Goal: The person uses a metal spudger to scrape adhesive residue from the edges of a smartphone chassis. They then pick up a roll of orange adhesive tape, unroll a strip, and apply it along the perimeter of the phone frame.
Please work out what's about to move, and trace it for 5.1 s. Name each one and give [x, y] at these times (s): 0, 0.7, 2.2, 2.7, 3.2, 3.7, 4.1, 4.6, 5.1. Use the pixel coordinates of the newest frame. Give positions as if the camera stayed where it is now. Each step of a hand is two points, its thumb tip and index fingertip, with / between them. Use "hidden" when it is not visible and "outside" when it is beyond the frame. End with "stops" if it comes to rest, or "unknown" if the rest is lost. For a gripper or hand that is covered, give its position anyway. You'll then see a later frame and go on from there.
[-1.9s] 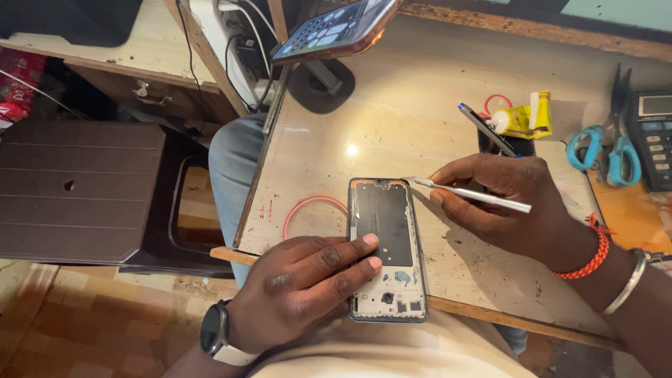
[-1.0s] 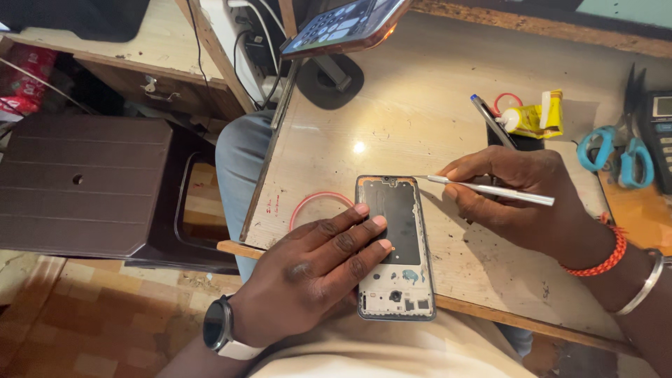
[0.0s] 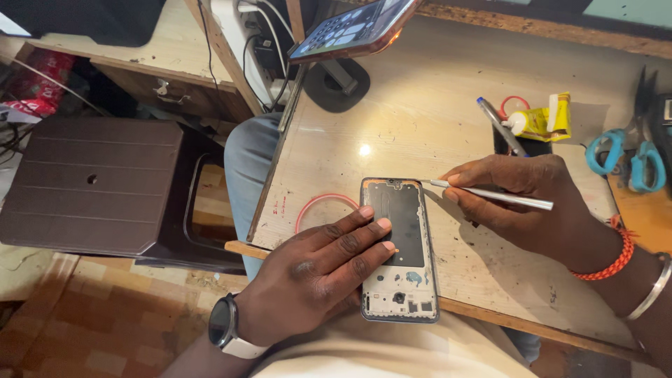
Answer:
metal spudger with blade tip: [487, 193] [484, 190] [494, 194] [476, 181] [478, 189] [478, 190] [479, 189] [470, 193] [470, 194]
right hand: [452, 202]/[448, 187] [448, 198]/[445, 188] [479, 198]/[470, 182] [489, 193]/[487, 175] [471, 200]/[486, 191] [472, 201]/[485, 190] [473, 200]/[489, 193] [469, 207]/[483, 204] [466, 207]/[477, 197]

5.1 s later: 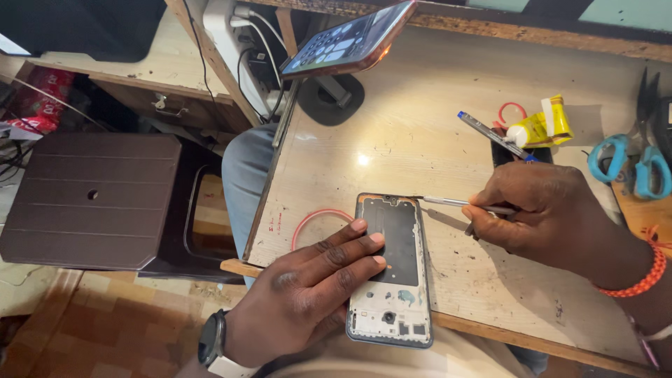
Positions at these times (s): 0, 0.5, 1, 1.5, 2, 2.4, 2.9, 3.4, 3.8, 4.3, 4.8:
metal spudger with blade tip: [469, 205] [469, 205] [467, 208] [467, 206] [468, 204] [465, 203] [465, 202] [456, 203] stops
left hand: [355, 314]/[377, 259] [356, 318]/[379, 262] [353, 327]/[378, 273] stops
right hand: [466, 218]/[477, 207] [465, 221]/[479, 210] [471, 223]/[482, 220] [473, 221]/[479, 214] [463, 218]/[469, 208] [463, 215]/[468, 208] [461, 219]/[460, 200] [463, 222]/[448, 204] [463, 217]/[461, 199] [471, 218]/[460, 199] [465, 221]/[453, 203]

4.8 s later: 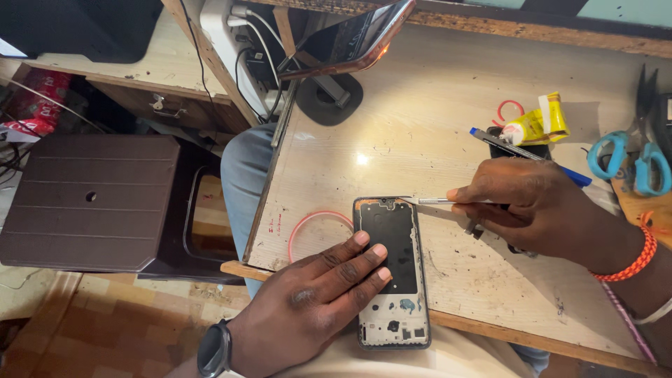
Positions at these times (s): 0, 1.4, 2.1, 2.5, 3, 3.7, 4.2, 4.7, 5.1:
smartphone chassis: [391, 272] [391, 272] [390, 273] [390, 276] [396, 273] [385, 239] [390, 271] [392, 273] [394, 277]
metal spudger with blade tip: [459, 201] [463, 199] [457, 199] [457, 203] [418, 184] hidden hidden [422, 169] [404, 177]
left hand: [352, 306]/[381, 270] [354, 310]/[383, 271] [351, 310]/[382, 272] [351, 310]/[381, 275] [355, 313]/[387, 275] [358, 278]/[378, 260] [353, 289]/[377, 273] [351, 304]/[387, 272] [351, 305]/[387, 273]
right hand: [465, 219]/[453, 202] [456, 213]/[453, 196] [457, 213]/[449, 197] [465, 223]/[449, 200] [408, 204]/[403, 172] [398, 211]/[386, 186] [427, 183]/[419, 163] [422, 186]/[417, 174] [397, 197]/[395, 186]

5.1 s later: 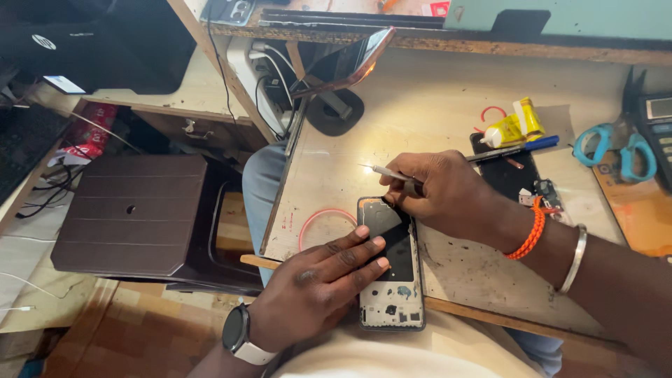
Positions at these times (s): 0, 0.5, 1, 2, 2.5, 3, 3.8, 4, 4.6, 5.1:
smartphone chassis: [390, 262] [388, 261] [388, 262] [386, 246] [380, 251] [379, 264] stops
metal spudger with blade tip: [399, 175] [400, 175] [387, 195] [441, 183] [431, 207] [423, 196] [415, 200] [412, 206] stops
left hand: [352, 290]/[383, 258] [352, 291]/[380, 257] [353, 292]/[380, 259] [368, 286]/[376, 246] [352, 298]/[383, 258] [363, 290]/[383, 255] stops
right hand: [392, 194]/[392, 184] [400, 194]/[392, 185] [401, 201]/[383, 178] [436, 215]/[426, 187] [426, 229]/[422, 204] [433, 206]/[428, 193] [427, 214]/[423, 199] [430, 222]/[422, 208] [421, 222]/[418, 208] [422, 220]/[418, 209]

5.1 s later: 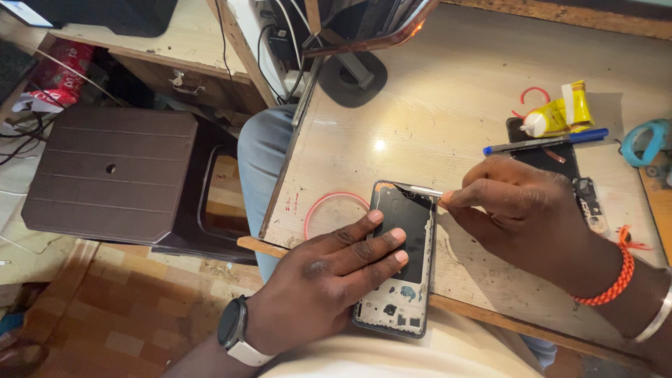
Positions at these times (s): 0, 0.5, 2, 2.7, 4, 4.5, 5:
smartphone chassis: [397, 258] [397, 258] [397, 257] [403, 261] [408, 246] [386, 217] [376, 218]
metal spudger with blade tip: [439, 194] [438, 194] [432, 191] [440, 193] [471, 196] [486, 188] [484, 180]
left hand: [374, 292]/[402, 254] [366, 290]/[401, 252] [369, 289]/[401, 253] [368, 289]/[405, 259] [381, 253]/[372, 186] [366, 188]/[379, 182] [361, 191]/[375, 187]
right hand: [449, 213]/[447, 201] [450, 213]/[448, 201] [443, 208]/[439, 199] [446, 208]/[444, 198] [472, 212]/[479, 203] [477, 203]/[483, 193] [490, 200]/[491, 188]

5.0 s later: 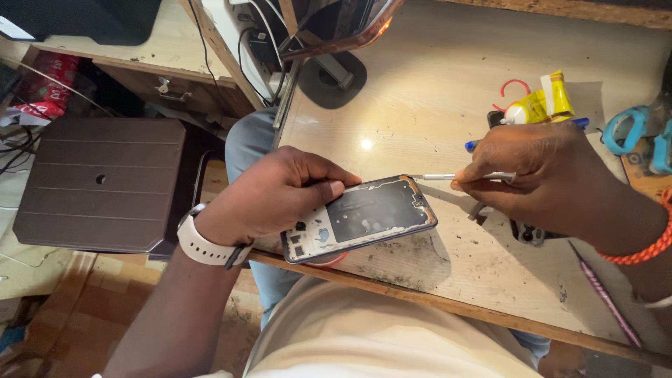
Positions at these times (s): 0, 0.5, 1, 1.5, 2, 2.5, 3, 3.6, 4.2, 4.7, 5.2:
smartphone chassis: [359, 218] [358, 227] [356, 226] [361, 229] [385, 187] [385, 175] [386, 178] [388, 189] [398, 189] [401, 198] [399, 204]
metal spudger with blade tip: [464, 176] [460, 185] [435, 189] [459, 186] [469, 164] [468, 161] [446, 163] [460, 173] [457, 176] [450, 176] [408, 175]
left hand: [342, 192]/[358, 187] [341, 197]/[354, 198] [343, 196]/[355, 199] [346, 199]/[343, 204] [343, 169]/[349, 138] [341, 145]/[329, 130] [345, 150]/[332, 133] [346, 156]/[333, 139] [358, 172]/[351, 147] [360, 184]/[357, 159] [365, 185]/[356, 136]
right hand: [470, 197]/[471, 185] [463, 204]/[460, 193] [447, 207]/[448, 197] [455, 203]/[454, 192] [476, 182]/[484, 175] [464, 175]/[467, 166] [442, 178]/[444, 166] [453, 184]/[459, 177] [457, 189]/[457, 178] [434, 192]/[428, 177] [414, 191]/[407, 173]

